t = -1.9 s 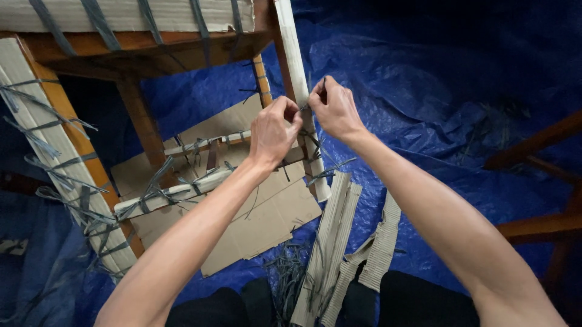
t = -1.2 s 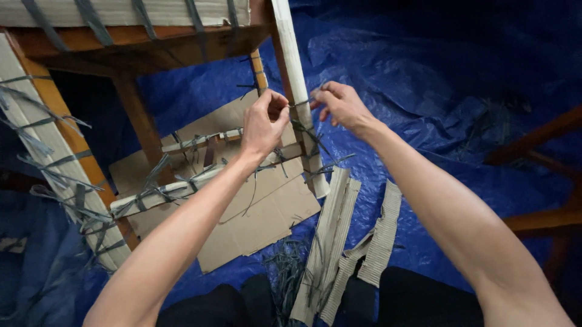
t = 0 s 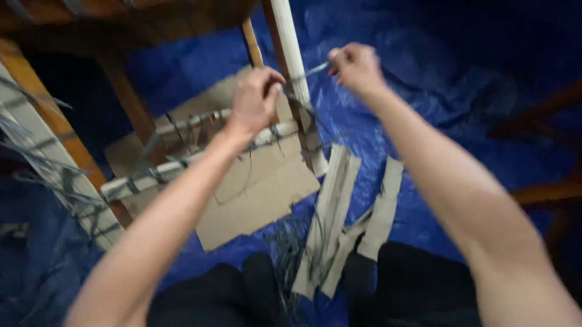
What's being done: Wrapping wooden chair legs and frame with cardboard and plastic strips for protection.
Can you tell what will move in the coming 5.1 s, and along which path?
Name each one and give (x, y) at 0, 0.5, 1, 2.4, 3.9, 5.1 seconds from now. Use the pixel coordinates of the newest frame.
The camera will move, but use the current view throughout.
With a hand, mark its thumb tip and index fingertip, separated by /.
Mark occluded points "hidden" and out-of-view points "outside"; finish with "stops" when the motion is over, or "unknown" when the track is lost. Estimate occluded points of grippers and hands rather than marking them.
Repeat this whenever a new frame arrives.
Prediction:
gray plastic tie strip: (305, 74) (299, 63) stops
gray plastic tie strip: hidden hidden (315, 230) (309, 82) (302, 40) (297, 44)
left hand: (279, 90)/(282, 89) (346, 177)/(374, 160) outside (272, 72)/(274, 73) (283, 54)/(279, 51) (290, 61)/(298, 38)
right hand: (331, 51)/(334, 64) (347, 186)/(344, 175) (315, 211)/(317, 206) (339, 64)/(341, 64) (313, 42)/(311, 36) (299, 49)/(299, 49)

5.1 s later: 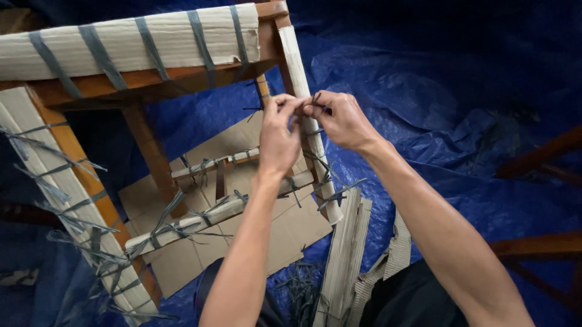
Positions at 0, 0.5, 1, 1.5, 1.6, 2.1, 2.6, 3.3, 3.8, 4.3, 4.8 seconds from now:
left hand: (298, 119)/(307, 98) (302, 112)/(297, 113) (301, 107)/(304, 110) (297, 104)/(298, 110) (298, 105)/(298, 109) (294, 105)/(288, 101) (286, 108)/(285, 111) (286, 106)/(285, 108) (288, 107)/(286, 110) (305, 105)/(298, 106) (302, 98)/(298, 95)
right hand: (308, 108)/(307, 107) (314, 113)/(312, 108) (311, 111)/(311, 109) (312, 113)/(311, 107) (314, 113)/(312, 106) (316, 110)/(316, 106) (328, 101)/(326, 107) (315, 112)/(316, 99) (318, 102)/(317, 102) (309, 93)/(312, 90) (304, 104)/(302, 99)

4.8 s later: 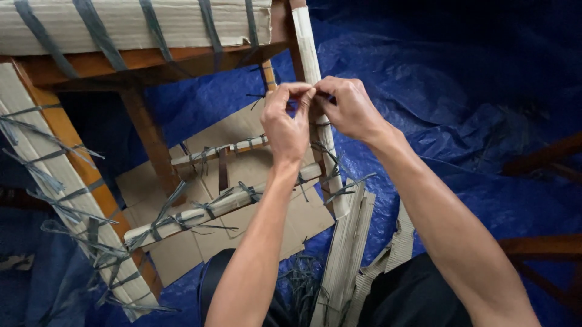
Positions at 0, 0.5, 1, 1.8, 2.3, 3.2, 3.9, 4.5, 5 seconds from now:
gray plastic tie strip: (314, 92) (312, 95) (311, 104) (317, 94) (319, 93) (320, 103) (353, 132) (353, 132) hidden
left hand: (314, 91)/(309, 87) (307, 101)/(305, 100) (306, 107)/(313, 89) (315, 101)/(309, 96) (311, 91)/(315, 82) (304, 101)/(303, 98) (243, 191)/(242, 178) (174, 320)/(173, 310) (278, 312)/(274, 301)
right hand: (315, 98)/(313, 91) (313, 91)/(318, 92) (314, 95)/(317, 100) (319, 98)/(318, 88) (319, 95)/(324, 93) (331, 111)/(333, 106) (377, 154)/(379, 150) (390, 177)/(397, 172) (333, 239)/(332, 239)

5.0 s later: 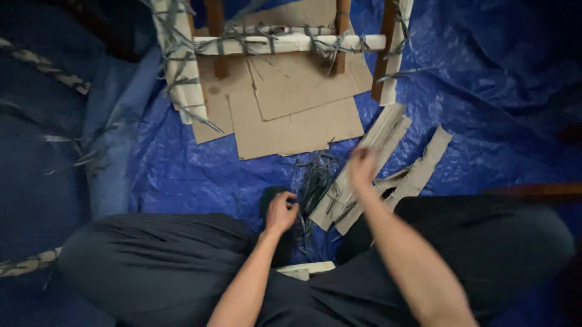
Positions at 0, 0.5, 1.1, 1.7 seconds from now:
right hand: (360, 149)/(359, 150) (318, 192)/(316, 185) (330, 182)/(329, 178) (309, 192)/(312, 193)

